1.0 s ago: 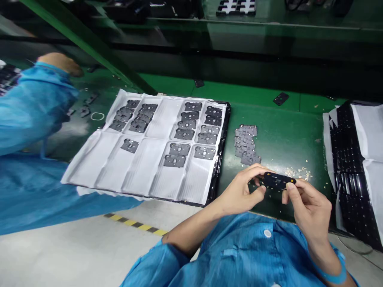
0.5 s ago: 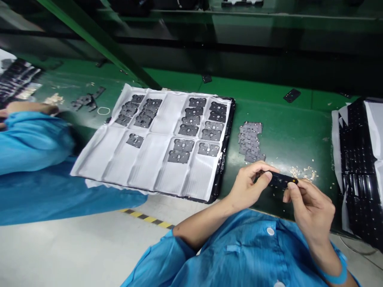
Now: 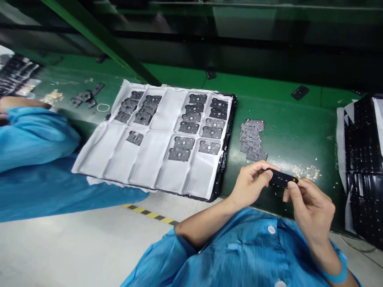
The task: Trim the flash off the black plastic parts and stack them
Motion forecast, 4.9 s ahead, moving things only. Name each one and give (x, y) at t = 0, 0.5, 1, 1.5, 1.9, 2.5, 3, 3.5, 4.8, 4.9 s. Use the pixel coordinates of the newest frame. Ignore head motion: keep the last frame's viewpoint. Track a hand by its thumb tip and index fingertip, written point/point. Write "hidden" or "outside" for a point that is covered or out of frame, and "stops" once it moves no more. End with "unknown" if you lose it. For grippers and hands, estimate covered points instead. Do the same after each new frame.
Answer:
black plastic part: (281, 179) (280, 179) (278, 181) (281, 182) (281, 183) (281, 187) (264, 185) (238, 153) hidden hidden
left hand: (276, 172)/(279, 176) (277, 173)/(282, 178) (273, 172)/(279, 179) (276, 174)/(280, 182) (277, 175)/(281, 183) (277, 182)/(283, 190) (258, 183)/(262, 183) (229, 153)/(232, 153) (251, 162)/(250, 155) (251, 160)/(250, 152)
right hand: (289, 184)/(286, 190) (287, 185)/(285, 190) (286, 186)/(282, 191) (290, 182)/(284, 182) (291, 181)/(283, 178) (291, 180)/(283, 183) (268, 186)/(267, 187) (256, 182)/(240, 175) (282, 178)/(282, 159) (289, 179)/(291, 160)

